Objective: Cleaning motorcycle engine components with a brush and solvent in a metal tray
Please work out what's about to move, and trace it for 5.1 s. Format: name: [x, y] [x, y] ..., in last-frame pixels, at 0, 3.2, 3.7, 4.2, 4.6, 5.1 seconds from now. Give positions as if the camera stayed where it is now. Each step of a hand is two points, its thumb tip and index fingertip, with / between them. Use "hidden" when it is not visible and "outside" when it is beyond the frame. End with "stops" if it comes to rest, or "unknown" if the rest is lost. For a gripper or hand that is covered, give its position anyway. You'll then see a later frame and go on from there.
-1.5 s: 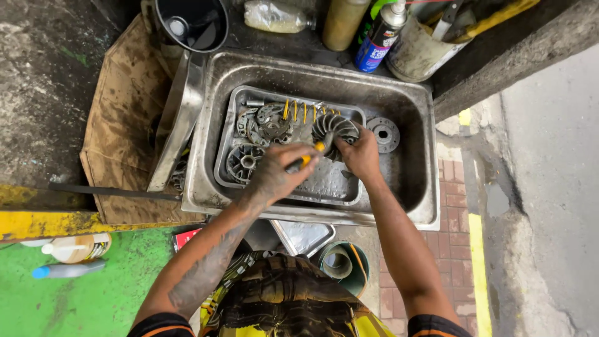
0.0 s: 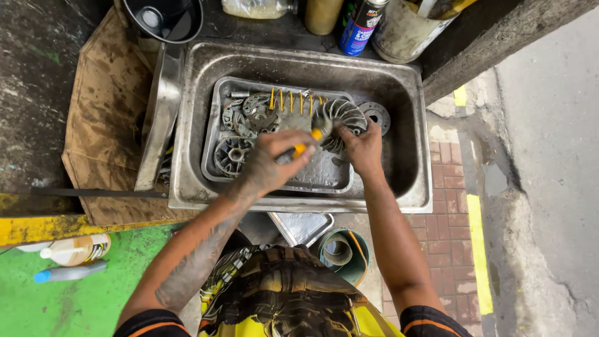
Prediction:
yellow and black handled brush: [307, 143] hidden [278, 112] [277, 120] [276, 122] [272, 124]
finned metal pulley disc: [339, 124] hidden [309, 123] [305, 115] [303, 118] [301, 118]
right hand: [333, 122]/[338, 119] [103, 166]/[113, 160] [306, 128]/[312, 118] [300, 122]/[307, 115] [303, 126]/[312, 118] [303, 127]/[313, 122]

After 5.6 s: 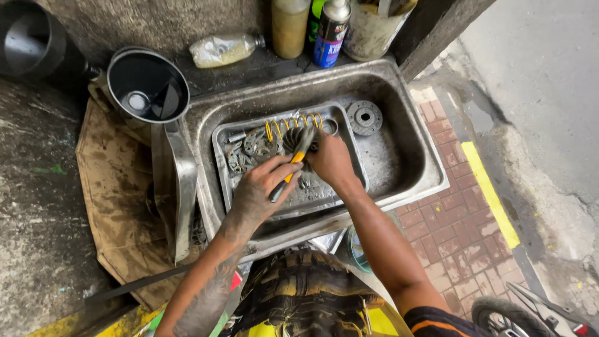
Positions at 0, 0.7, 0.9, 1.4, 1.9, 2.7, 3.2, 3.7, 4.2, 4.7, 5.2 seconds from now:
yellow and black handled brush: [294, 165] [287, 166] [292, 169] [292, 163] [296, 161] [304, 147] [315, 158] [297, 142] [259, 192] [230, 215] [293, 181]
finned metal pulley disc: [303, 144] [308, 144] [312, 140] [317, 138] [326, 129] [333, 120] [331, 130] [327, 141] [367, 113] stops
left hand: [296, 175]/[297, 170] [290, 176]/[293, 171] [292, 177]/[294, 171] [289, 169]/[292, 162] [296, 167]/[297, 160] [303, 159]/[304, 153] [315, 162]/[318, 155] [304, 161]/[309, 157] [263, 201]/[266, 195] [237, 221]/[236, 212] [291, 195]/[296, 188]
right hand: [307, 153]/[312, 138] [311, 152]/[315, 136] [313, 149]/[317, 131] [316, 144]/[322, 124] [324, 135]/[335, 116] [332, 119]/[340, 111] [350, 112]/[322, 112] [341, 118]/[313, 125] [372, 100]/[378, 94] [373, 109]/[372, 89] [274, 161]/[262, 153]

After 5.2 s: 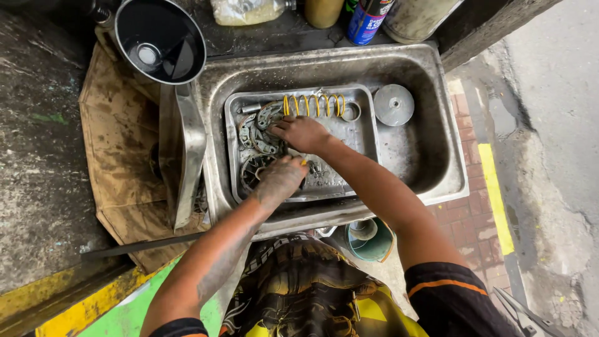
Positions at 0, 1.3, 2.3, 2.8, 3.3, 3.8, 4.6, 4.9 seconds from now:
yellow and black handled brush: [303, 163] [316, 155] [339, 164] [338, 158] [279, 133] [334, 161] [300, 123] [308, 142]
flat metal ring plate: [273, 119] [350, 127] [351, 129] [350, 120] [359, 123] [347, 132] [351, 149] [355, 139]
left hand: [299, 178]/[305, 171] [311, 169]/[319, 163] [335, 178]/[344, 168] [331, 170]/[339, 162] [289, 143]/[292, 132] [328, 169]/[337, 160] [313, 130]/[315, 123] [316, 153]/[318, 148]
right hand: [286, 140]/[274, 130] [344, 141]/[345, 117] [369, 118]/[357, 128] [373, 112]/[356, 103] [368, 113]/[357, 115] [358, 107]/[330, 101] [394, 110]/[340, 117] [362, 127]/[351, 116]

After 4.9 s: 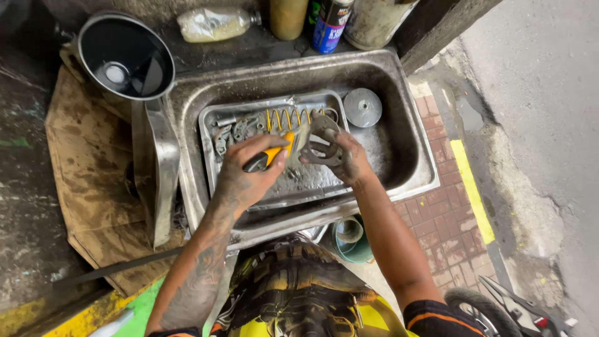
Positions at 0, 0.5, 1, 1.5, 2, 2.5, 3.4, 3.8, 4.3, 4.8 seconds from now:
yellow and black handled brush: [279, 150] [261, 182] [214, 204] [286, 171] [279, 137] [271, 147] [267, 137] [282, 148] [301, 154] [297, 159]
flat metal ring plate: [322, 143] [336, 118] [358, 110] stops
metal spring seat cup: [329, 115] [329, 115] [329, 115] [327, 117] [319, 131] [303, 138] [315, 139] [314, 142] [322, 140] [319, 144]
left hand: [287, 160]/[288, 154] [265, 189]/[270, 183] [217, 208]/[218, 200] [278, 180]/[286, 173] [284, 151]/[287, 140] [274, 154]/[283, 146] [271, 145]/[274, 137] [277, 149]/[284, 140] [290, 168]/[303, 164] [290, 171]/[300, 165]
right hand: [330, 134]/[319, 125] [334, 121]/[339, 103] [376, 98]/[376, 92] [325, 132]/[323, 108] [325, 145]/[321, 119] [311, 148]/[302, 124] [311, 153]/[309, 118] [306, 163]/[305, 134] [329, 135]/[316, 136] [324, 136]/[310, 140]

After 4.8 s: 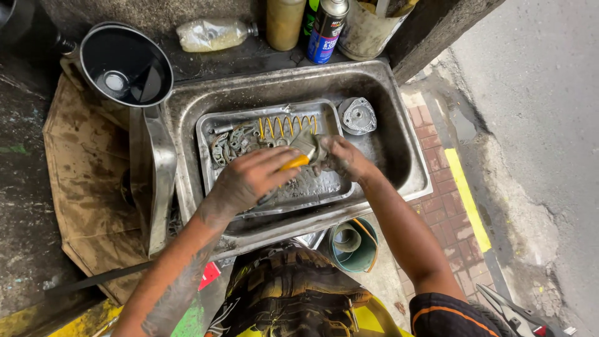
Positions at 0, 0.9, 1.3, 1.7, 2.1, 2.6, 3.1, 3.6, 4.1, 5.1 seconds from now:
yellow and black handled brush: [294, 163] [290, 160] [284, 170] [297, 163] [261, 194] [220, 217] [262, 193] [270, 183] [281, 162] [271, 156]
metal spring seat cup: [315, 149] [327, 129] [328, 124] [327, 132] [358, 116] stops
yellow coil spring: [287, 127] [287, 127] [287, 127] [287, 127] [287, 127] [284, 128] [316, 147] stops
small metal ring nut: [281, 145] [281, 145] [281, 145] [281, 145] [281, 145] [281, 145] [283, 143] [304, 156] [296, 148] [303, 151]
left hand: [287, 175]/[297, 169] [287, 171]/[293, 162] [289, 177]/[293, 169] [294, 180]/[299, 174] [258, 206]/[265, 202] [226, 229]/[227, 216] [255, 208]/[265, 201] [269, 193]/[275, 188] [276, 175]/[283, 166] [276, 165]/[282, 156]
right hand: [320, 141]/[307, 145] [308, 146]/[317, 119] [317, 131]/[322, 113] [332, 118]/[327, 124] [344, 128]/[351, 111] [299, 144]/[288, 115] [289, 151]/[283, 143] [302, 171]/[300, 159] [300, 139]/[282, 137] [306, 130]/[287, 132]

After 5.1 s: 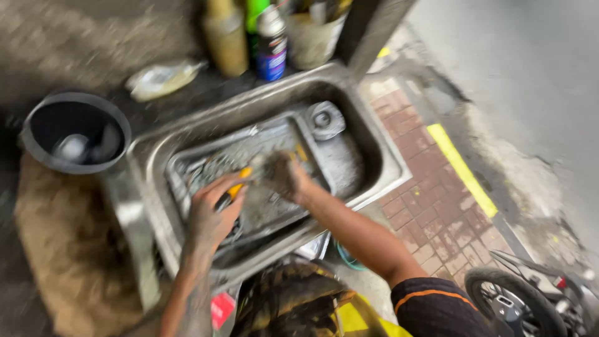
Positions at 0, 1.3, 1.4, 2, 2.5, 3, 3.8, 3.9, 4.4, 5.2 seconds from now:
yellow and black handled brush: [238, 184] [239, 212] [223, 206] [191, 248] [216, 243] [239, 192] [247, 169] [249, 172] [251, 174] [254, 180]
small metal ring nut: [273, 169] [268, 184] [276, 183] [321, 120] [316, 122] stops
metal clutch plate with pins: [227, 179] [227, 179] [227, 179] [227, 179] [227, 179] [238, 169] [278, 159] [277, 160] [272, 158] [266, 156]
left hand: [246, 191]/[249, 182] [237, 214]/[238, 206] [225, 213]/[224, 203] [198, 255]/[199, 246] [223, 251]/[225, 242] [241, 217]/[246, 198] [258, 181]/[259, 171] [255, 183]/[256, 172] [252, 188]/[255, 177] [252, 189]/[256, 182]
right hand: [273, 148]/[256, 154] [269, 186]/[263, 186] [278, 189]/[270, 186] [318, 115]/[317, 109] [241, 176]/[238, 161] [244, 167]/[247, 159] [285, 137]/[264, 137] [281, 139]/[260, 139] [275, 132]/[255, 140] [275, 135]/[253, 141]

